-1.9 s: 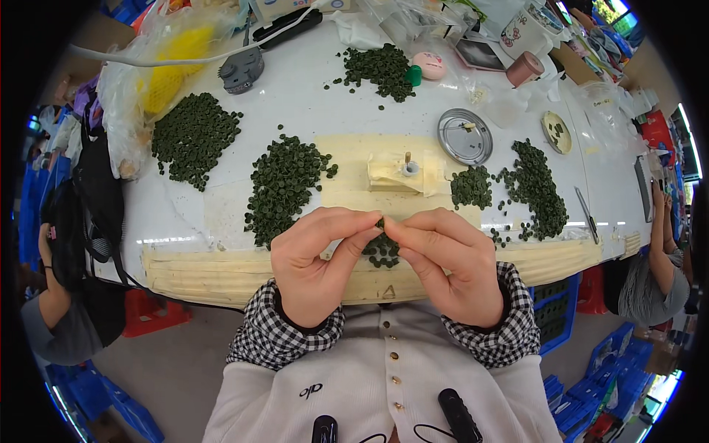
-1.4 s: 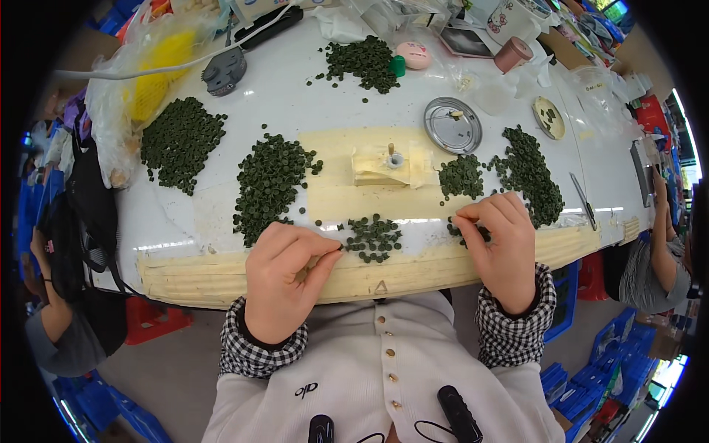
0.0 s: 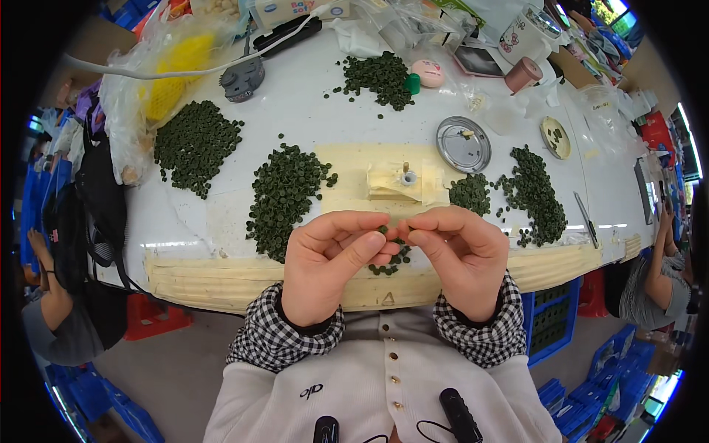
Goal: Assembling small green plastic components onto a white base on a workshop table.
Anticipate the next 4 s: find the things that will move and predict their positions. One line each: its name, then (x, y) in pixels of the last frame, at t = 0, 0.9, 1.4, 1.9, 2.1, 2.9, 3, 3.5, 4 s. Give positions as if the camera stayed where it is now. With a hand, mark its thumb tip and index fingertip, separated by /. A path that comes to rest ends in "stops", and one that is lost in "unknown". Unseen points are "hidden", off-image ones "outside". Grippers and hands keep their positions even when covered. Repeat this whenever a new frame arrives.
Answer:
small green plastic disc: (411, 229) (394, 232) hidden hidden hidden hidden hidden hidden hidden
left hand: (372, 239)/(383, 218) (378, 250)/(378, 231) (378, 249)/(377, 230) (372, 250)/(377, 232) (372, 248)/(378, 229) (370, 244)/(372, 224) stops
right hand: (413, 235)/(410, 223) (400, 238)/(401, 226) (398, 240)/(400, 225) (400, 252)/(390, 233) (400, 250)/(391, 228) (397, 252)/(385, 226) (399, 253)/(387, 226) (397, 252)/(384, 229) (431, 200)/(435, 161)

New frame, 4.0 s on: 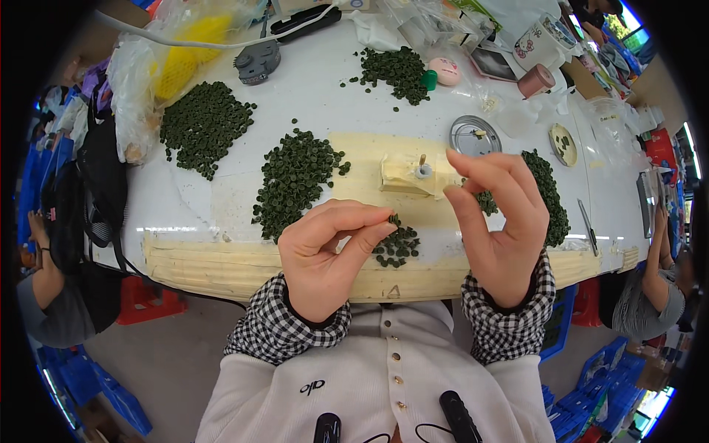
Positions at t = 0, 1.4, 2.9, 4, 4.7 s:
wooden-handled needle applicator: (422, 161) (423, 208) (427, 159) stops
small green plastic piece: (394, 219) (398, 222) (393, 218) (394, 220) (368, 227)
left hand: (381, 232)/(385, 212) (384, 233)/(386, 215) (384, 229)/(386, 212) (382, 228)/(388, 209) (356, 233)/(356, 221)
right hand: (448, 194)/(456, 155) (444, 189)/(440, 182) (409, 244)/(399, 210) (418, 248)/(399, 215) (493, 224)/(497, 213)

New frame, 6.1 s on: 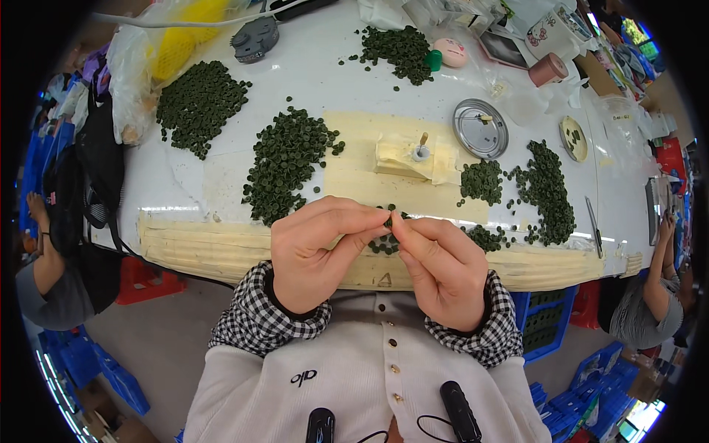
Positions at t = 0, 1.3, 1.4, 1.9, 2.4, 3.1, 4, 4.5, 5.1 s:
left hand: (372, 228)/(381, 214) (316, 195)/(315, 185) (334, 208)/(337, 200) (384, 224)/(398, 201) (382, 224)/(388, 205) (376, 219)/(383, 205) (372, 220)/(377, 203) (372, 220)/(376, 201) (375, 222)/(380, 205)
right hand: (400, 254)/(393, 215) (464, 231)/(469, 224) (455, 231)/(461, 226) (411, 223)/(416, 212) (403, 223)/(408, 209) (403, 228)/(399, 210) (400, 237)/(390, 209) stops

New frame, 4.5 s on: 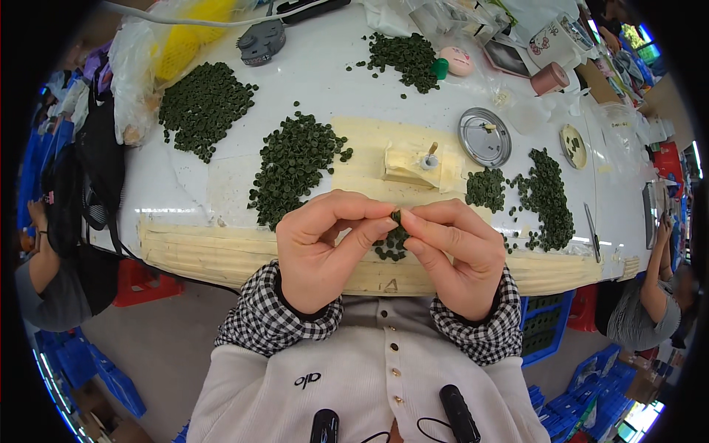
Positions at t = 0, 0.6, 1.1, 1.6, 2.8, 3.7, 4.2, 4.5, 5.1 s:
wooden-handled needle applicator: (432, 148) (432, 148) (432, 148) (429, 196) (433, 153) stops
small green plastic piece: (397, 216) (398, 220) (392, 208) (397, 211) (397, 209) (390, 209) (363, 219) hidden hidden
left hand: (382, 228)/(386, 209) (384, 230)/(390, 214) (380, 222)/(385, 200) (382, 221)/(388, 202) (382, 219)/(387, 200) (374, 217)/(382, 203) (345, 218)/(347, 209) (316, 183)/(317, 173) (342, 203)/(343, 196)
right hand: (406, 244)/(401, 214) (406, 249)/(401, 217) (449, 155)/(454, 135) (448, 193)/(446, 177) (444, 158)/(450, 145) (457, 227)/(459, 202) (468, 233)/(474, 229) (459, 233)/(461, 220) (427, 245)/(424, 226)

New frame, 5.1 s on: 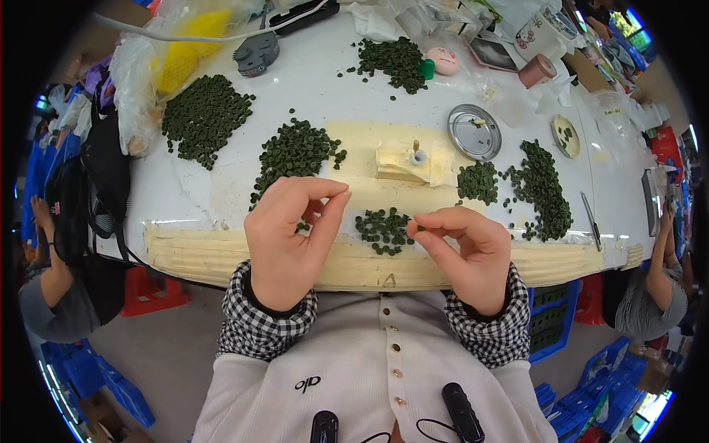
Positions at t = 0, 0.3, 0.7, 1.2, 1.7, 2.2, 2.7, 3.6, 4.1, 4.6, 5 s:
wooden-handled needle applicator: (417, 146) (417, 146) (417, 146) (417, 146) (417, 146) (417, 146) (417, 146) (417, 146) (417, 146) (419, 181) (404, 192)
small green plastic piece: (420, 228) (418, 227) (411, 222) (405, 226) (394, 212) (395, 213) (395, 216) (395, 214) (385, 202) stops
left hand: (336, 202)/(337, 195) (377, 217)/(388, 203) (384, 225)/(394, 203) (388, 235)/(393, 219) (381, 220)/(385, 205) (380, 225)/(385, 207) (378, 225)/(391, 209) (384, 225)/(388, 207) (374, 215)/(379, 195) stops
right hand: (421, 239)/(416, 220) (417, 241)/(413, 218) (412, 231)/(411, 212) (409, 234)/(408, 210) (403, 241)/(394, 204) (407, 238)/(401, 205) (410, 240)/(402, 210) (410, 241)/(402, 209) (436, 164)/(444, 140) (426, 179)/(436, 165) (414, 183)/(413, 176)

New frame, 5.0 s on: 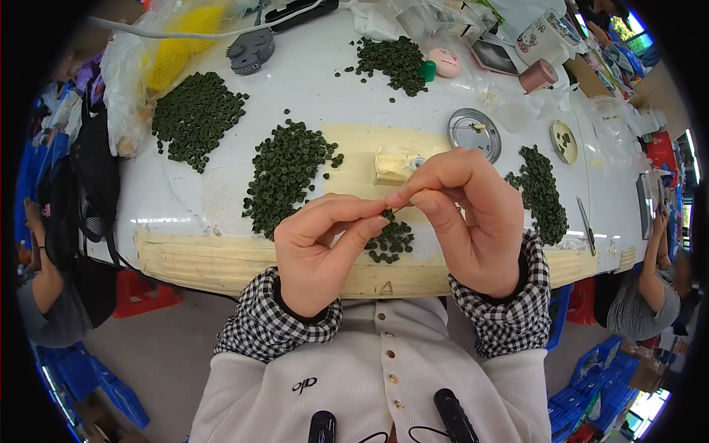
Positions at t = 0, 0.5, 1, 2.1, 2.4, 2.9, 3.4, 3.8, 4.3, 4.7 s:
wooden-handled needle applicator: (408, 204) (433, 153) (416, 155) stops
small green plastic piece: (388, 213) (386, 212) (382, 209) (387, 217) (386, 218) (373, 224) (363, 224) hidden hidden hidden
left hand: (376, 225)/(380, 206) (375, 226)/(378, 206) (372, 222)/(376, 201) (375, 230)/(381, 209) (375, 232)/(382, 211) (362, 234)/(364, 220) (343, 228)/(347, 219) (303, 196)/(305, 181) (319, 188)/(318, 182) (323, 188)/(325, 181)
right hand: (418, 194)/(417, 186) (444, 147)/(451, 141) (415, 234)/(404, 202) (404, 245)/(396, 213) (402, 248)/(394, 216) (478, 219)/(483, 208) (454, 240)/(456, 231) (450, 241)/(452, 234) stops

